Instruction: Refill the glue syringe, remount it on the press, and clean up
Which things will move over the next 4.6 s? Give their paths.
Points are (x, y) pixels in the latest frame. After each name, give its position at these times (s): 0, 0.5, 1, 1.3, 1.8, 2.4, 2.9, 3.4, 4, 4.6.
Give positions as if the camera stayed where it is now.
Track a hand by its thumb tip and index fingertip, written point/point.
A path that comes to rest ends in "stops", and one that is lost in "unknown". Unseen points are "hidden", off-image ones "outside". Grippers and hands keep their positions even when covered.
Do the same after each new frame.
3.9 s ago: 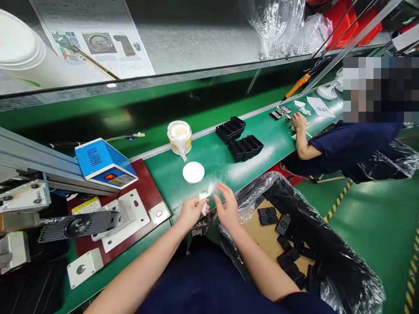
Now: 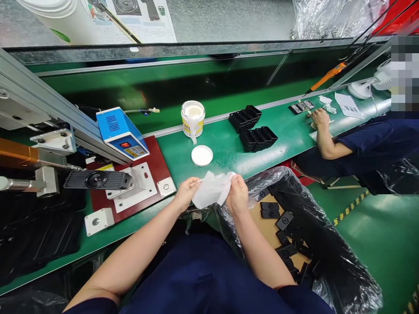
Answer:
white wiping tissue: (212, 189) (205, 190) (162, 212) (137, 224) (105, 244) (114, 239) (121, 236) (126, 239) (131, 243) (25, 221)
left hand: (204, 182)/(200, 182) (204, 178)/(214, 179) (181, 187)/(187, 189) (134, 222)/(137, 220) (100, 241)/(87, 231) (92, 233)/(95, 221) (113, 230)/(117, 222) unknown
right hand: (235, 176)/(231, 180) (212, 188)/(207, 176) (179, 195)/(167, 180) (171, 204)/(165, 190) (175, 195)/(166, 187) (175, 193)/(167, 186) (180, 195)/(173, 189) (181, 196)/(174, 193) (93, 133)/(90, 129) (73, 138)/(73, 142)

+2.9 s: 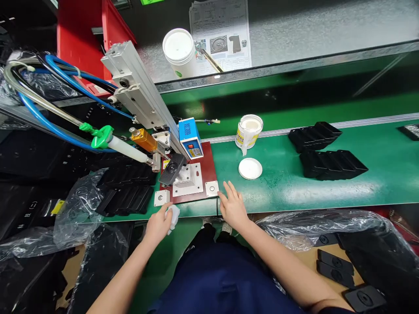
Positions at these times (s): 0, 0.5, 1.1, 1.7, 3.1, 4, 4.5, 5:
white wiping tissue: (174, 217) (176, 221) (180, 227) (137, 183) (138, 174) (149, 170) hidden hidden
right hand: (224, 202)/(218, 193) (225, 203)/(219, 198) (181, 137)/(179, 133) (170, 138)/(169, 141) (212, 176)/(208, 174) (174, 142)/(167, 137) (176, 144)/(168, 139) (182, 149)/(172, 144)

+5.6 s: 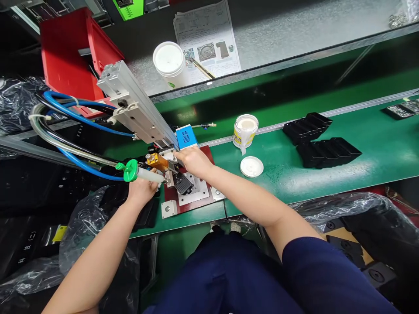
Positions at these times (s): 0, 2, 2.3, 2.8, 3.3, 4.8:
right hand: (184, 159)/(174, 155) (172, 152)/(175, 162) (172, 153)/(175, 162) (171, 152)/(175, 160) (211, 164)/(206, 162) (225, 204)/(218, 197)

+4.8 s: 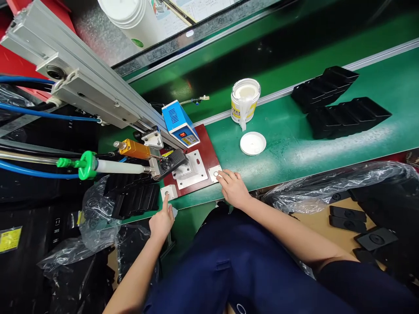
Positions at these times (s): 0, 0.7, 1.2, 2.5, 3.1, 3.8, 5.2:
white wiping tissue: (174, 212) (203, 204) (223, 193) (212, 214) (195, 208) (212, 211) (218, 220)
left hand: (171, 207)/(164, 196) (197, 195)/(200, 190) (222, 186)/(233, 184) (209, 221)/(212, 201) (197, 212)/(205, 200) (215, 210)/(216, 203) (203, 230)/(209, 219)
right hand: (224, 186)/(216, 179) (218, 196)/(214, 183) (215, 204)/(216, 177) (209, 201)/(207, 187) (195, 213)/(195, 195) (209, 223)/(209, 204) (213, 224)/(212, 220)

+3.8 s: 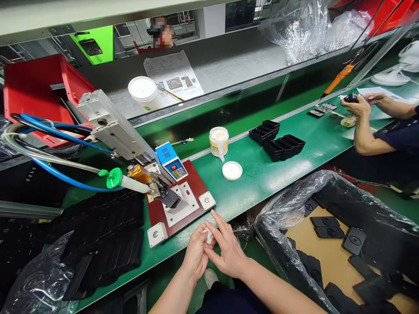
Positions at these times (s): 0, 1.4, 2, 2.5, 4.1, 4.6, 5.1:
white wiping tissue: (209, 236) (215, 248) (228, 229) (238, 198) (226, 188) stops
round white tub lid: (232, 170) (232, 170) (232, 170) (232, 170) (259, 154) (244, 130) (221, 129)
glue-soaked white tissue strip: (221, 149) (221, 149) (221, 149) (221, 149) hidden (206, 141) hidden
left hand: (212, 230)/(211, 224) (203, 258)/(207, 247) (208, 249)/(206, 242) (207, 253)/(204, 251) unknown
right hand: (208, 247)/(205, 223) (211, 249)/(210, 247) (230, 219)/(230, 230) (241, 194)/(241, 190) (267, 158)/(267, 159) (247, 136)/(249, 132) (223, 137)/(221, 133)

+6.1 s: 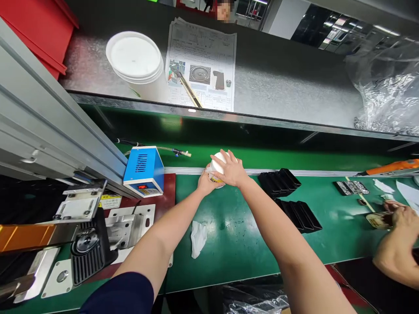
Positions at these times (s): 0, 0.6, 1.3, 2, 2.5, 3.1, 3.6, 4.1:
round white tub lid: (220, 163) (219, 165) (221, 162) (222, 162) (238, 190) (240, 207) (240, 207) (238, 202)
glue-soaked white tissue strip: hidden hidden hidden hidden (203, 170) (207, 174) (187, 204) hidden
left hand: (224, 184)/(213, 164) (224, 185)/(210, 162) (224, 188)/(208, 164) (222, 169)/(221, 169) (210, 165)/(209, 166) (207, 162)/(201, 167) (195, 204)/(191, 201) (232, 181)/(228, 179)
right hand: (212, 172)/(212, 156) (212, 173)/(212, 157) (221, 163)/(223, 148) (221, 161)/(225, 148) (232, 186)/(243, 180) (222, 166)/(216, 166) (227, 167)/(236, 152) (225, 207)/(240, 192)

